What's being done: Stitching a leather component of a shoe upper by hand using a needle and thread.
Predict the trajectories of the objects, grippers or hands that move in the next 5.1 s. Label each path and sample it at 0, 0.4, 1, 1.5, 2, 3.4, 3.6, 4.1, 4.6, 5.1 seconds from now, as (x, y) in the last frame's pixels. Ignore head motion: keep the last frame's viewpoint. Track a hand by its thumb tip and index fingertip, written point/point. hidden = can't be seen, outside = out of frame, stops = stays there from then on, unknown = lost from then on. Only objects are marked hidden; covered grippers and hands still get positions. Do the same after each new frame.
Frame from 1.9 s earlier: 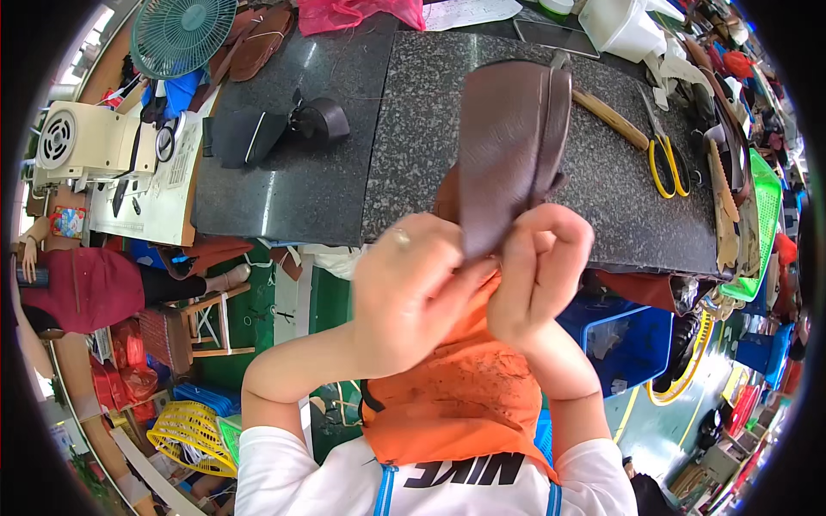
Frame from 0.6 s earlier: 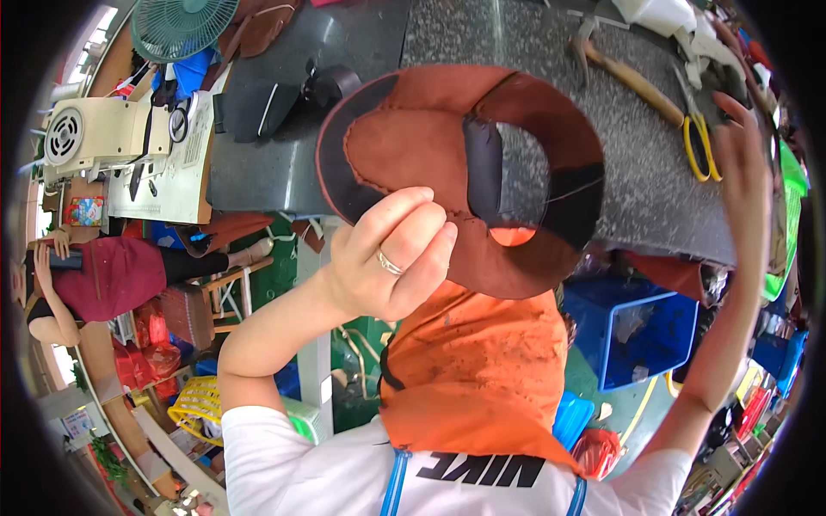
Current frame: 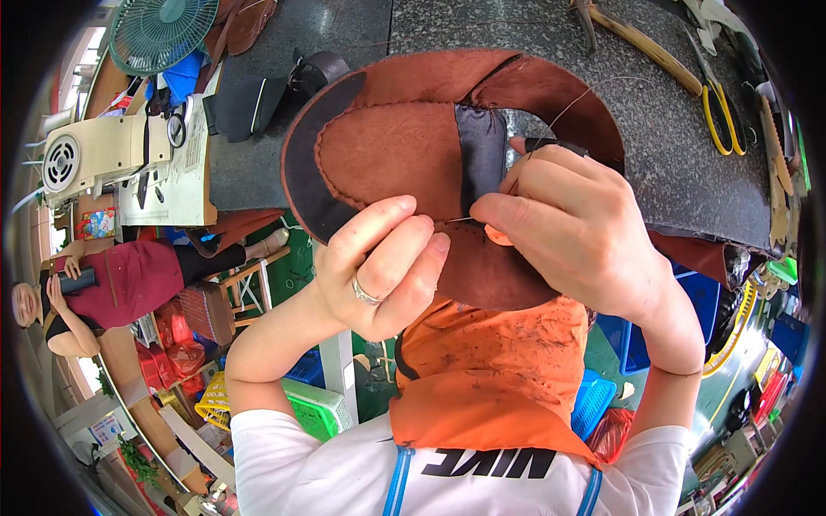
brown leather shoe upper: (452, 170) (454, 177) (477, 146) (486, 87) (472, 94) (474, 169) (469, 169) (482, 165) (464, 155) (467, 168)
sewing needle with thread: (461, 219) (457, 225) (462, 162) (464, 109) (490, 132) (508, 184) (502, 185) (545, 134) (489, 182) (558, 169)
left hand: (423, 249)/(433, 242) (423, 253)/(439, 245) (433, 168)/(432, 155) (441, 104)/(459, 84) (435, 109)/(447, 92) (462, 233)/(480, 215) (461, 239)/(477, 221) (450, 225)/(479, 210) (434, 214)/(455, 208) (427, 225)/(451, 212)
right hand: (518, 234)/(501, 210) (510, 236)/(486, 217) (499, 134)/(474, 101) (478, 132)/(470, 95) (488, 167)/(493, 142) (520, 203)/(508, 169) (524, 200)/(491, 149) (551, 138)/(551, 130) (509, 174)/(505, 175) (572, 167)/(577, 171)

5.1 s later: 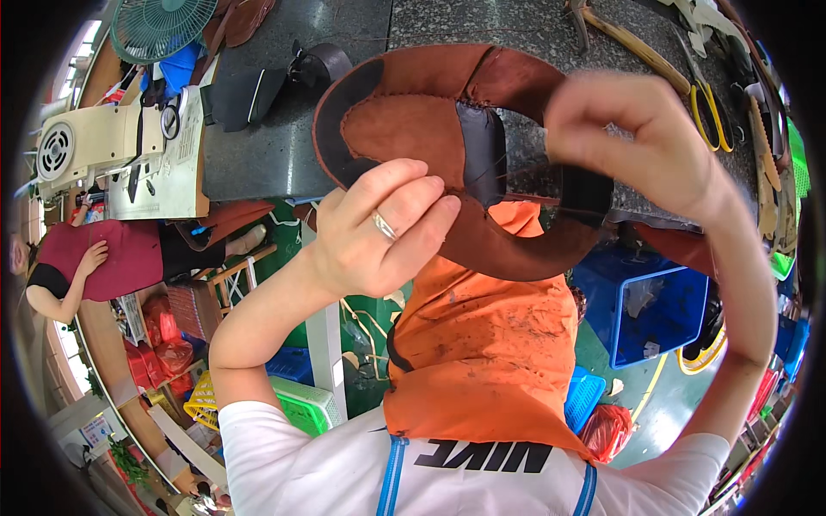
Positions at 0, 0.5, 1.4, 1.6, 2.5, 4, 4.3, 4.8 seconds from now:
brown leather shoe upper: (460, 157) (456, 142) (441, 161) (451, 155) (512, 165) (595, 61) (617, 65) (623, 98)
sewing needle with thread: (547, 155) (504, 174) (439, 205) hidden hidden hidden hidden hidden
left hand: (419, 212)/(443, 198) (412, 199)/(436, 175) (407, 240)/(424, 218) (410, 223)/(430, 203) (447, 152)/(452, 143) (564, 163)/(547, 85) (558, 173)/(564, 118) (547, 201)/(579, 177)
right hand: (561, 152)/(565, 157) (747, 91)/(747, 80) (475, 214)/(468, 201) (468, 203)/(473, 193) (503, 156)/(482, 155) (568, 164)/(570, 110) (536, 174)/(556, 118) (527, 184)/(538, 138)

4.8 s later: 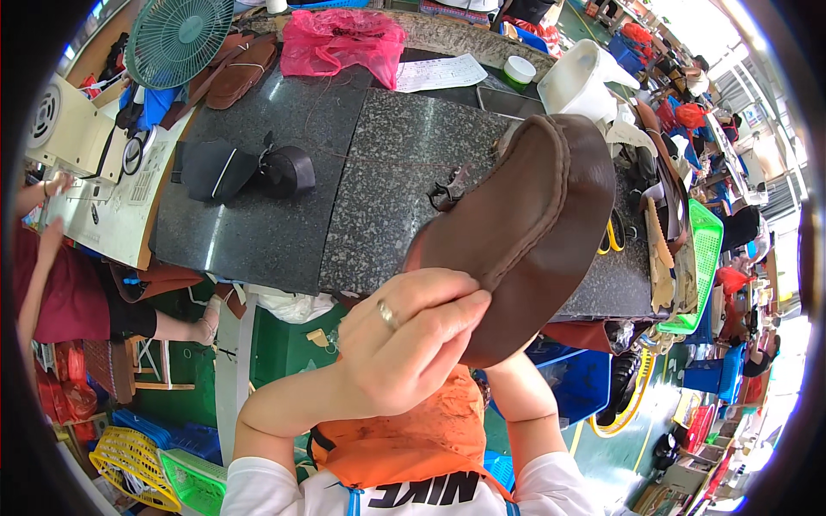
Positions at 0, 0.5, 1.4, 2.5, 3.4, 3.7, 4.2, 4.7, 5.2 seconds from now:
brown leather shoe upper: (519, 239) (454, 290) (390, 188) (418, 216) (423, 216) (419, 216) (428, 211) (442, 210) (442, 217)
sewing needle with thread: hidden hidden (345, 240) (409, 249) (413, 260) (412, 260) (417, 261) (430, 281) (411, 277)
left hand: (458, 312)/(478, 299) (408, 242)/(409, 218) (345, 206)/(340, 199) (395, 213)/(396, 215) (392, 219)/(391, 219) (391, 221)/(391, 220) (399, 232)/(394, 233) (409, 276)/(400, 267) (400, 258)/(391, 246)
right hand: (442, 297)/(454, 262) (412, 267)/(382, 246) (531, 136)/(529, 94) (411, 264)/(427, 253) (416, 279)/(427, 273) (416, 281)/(426, 277) (415, 276)/(430, 282) (455, 257)/(467, 244) (406, 286)/(423, 273)

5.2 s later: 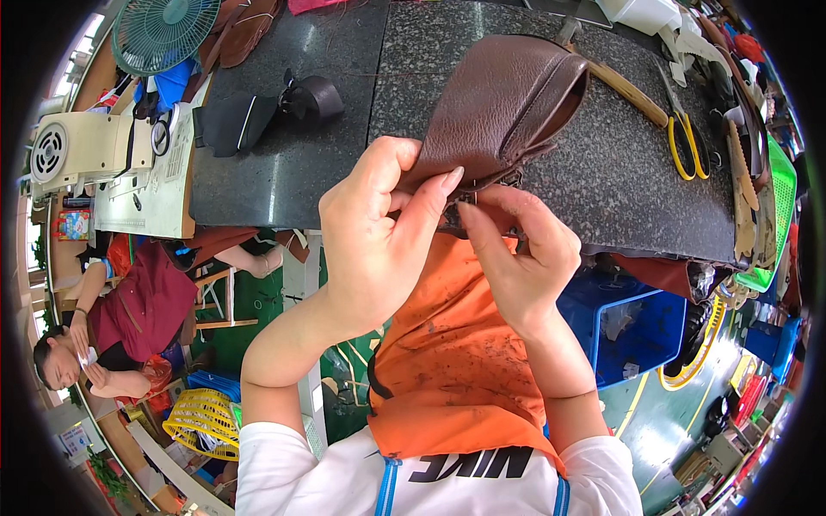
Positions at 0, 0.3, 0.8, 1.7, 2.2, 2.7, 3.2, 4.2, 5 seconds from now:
brown leather shoe upper: (497, 119) (494, 125) (495, 126) (459, 179) (463, 190) (464, 194) (470, 188) (471, 188) (478, 114)
sewing needle with thread: (465, 200) (471, 197) (474, 202) (512, 236) (517, 231) (555, 302) hidden hidden (459, 144)
left hand: (447, 175)/(433, 161) (450, 177)/(440, 164) (449, 177)/(441, 165) (439, 254)/(451, 244) (445, 264)/(452, 255) (424, 256)/(441, 246) (418, 247)/(430, 241) (420, 252)/(435, 235) (427, 127)/(437, 121)
right hand: (460, 212)/(479, 194) (477, 214)/(484, 197) (478, 220)/(487, 199) (547, 241)/(548, 232) (514, 229)/(525, 230) (570, 268)/(574, 264) (652, 68)/(656, 63) (459, 230)/(452, 191) (471, 162)/(481, 151)

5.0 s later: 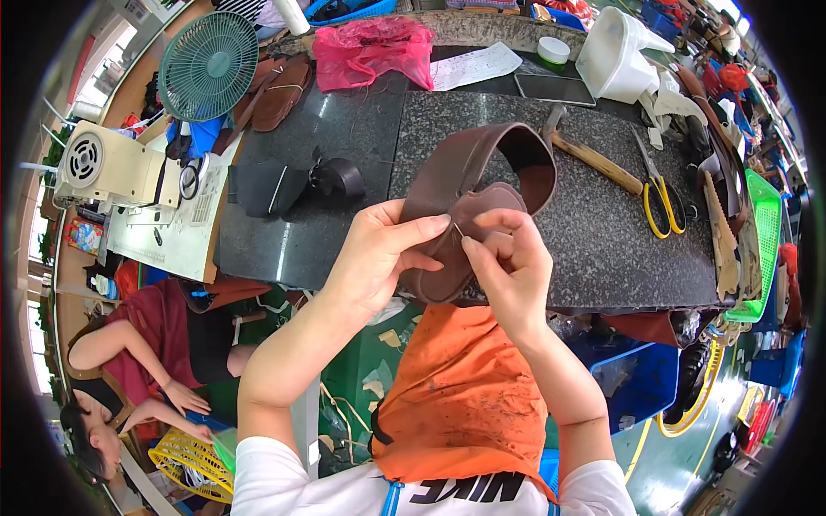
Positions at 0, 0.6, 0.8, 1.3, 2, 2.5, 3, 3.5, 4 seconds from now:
brown leather shoe upper: (475, 206) (485, 196) (521, 200) (458, 259) (442, 265) (450, 291) (436, 293) (445, 302) (463, 292)
sewing needle with thread: (460, 231) (470, 242) (473, 253) (478, 280) (468, 290) (465, 305) (461, 321) (457, 336) hidden
left hand: (436, 217)/(443, 211) (456, 243)/(456, 231) (479, 279)/(485, 265) (442, 307)/(457, 298) (431, 317)/(450, 311) (429, 336)/(447, 329) (424, 337)/(440, 328) (423, 357)/(435, 351) (424, 349)/(447, 331)
right hand: (468, 245)/(476, 236) (479, 252)/(487, 241) (528, 258)/(532, 250) (499, 291)/(493, 275) (477, 296)/(472, 283) (526, 241)/(517, 242) unknown

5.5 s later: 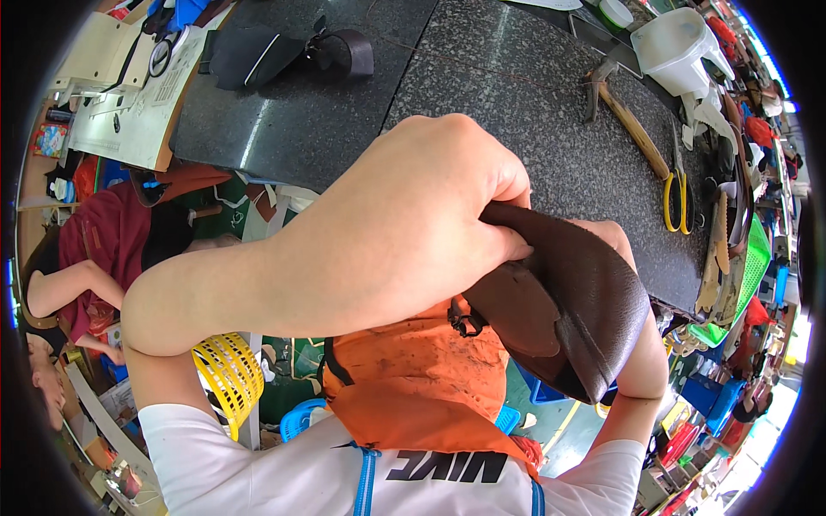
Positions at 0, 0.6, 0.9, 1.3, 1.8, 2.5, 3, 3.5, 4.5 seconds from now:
brown leather shoe upper: (558, 299) (570, 314) (575, 327) (580, 336) (520, 196) (515, 124) (535, 129) (541, 131) (464, 202)
sewing needle with thread: hidden hidden hidden hidden hidden (489, 214) (505, 190) (513, 200) (575, 213)
left hand: (505, 241)/(497, 230) (512, 255)/(502, 242) (520, 260)/(511, 246) (525, 264)/(512, 253) (453, 174)/(454, 161) (459, 129)/(465, 125) (477, 157)/(487, 147) (475, 197)/(485, 176) (425, 259)/(458, 252)
right hand: (528, 294)/(509, 254) (536, 295)/(512, 264) (532, 299)/(512, 272) (562, 239)/(524, 232) (631, 112)/(606, 69) (480, 247)/(491, 231) (504, 205)/(538, 205) (514, 215)/(545, 217) (581, 216)/(571, 223)

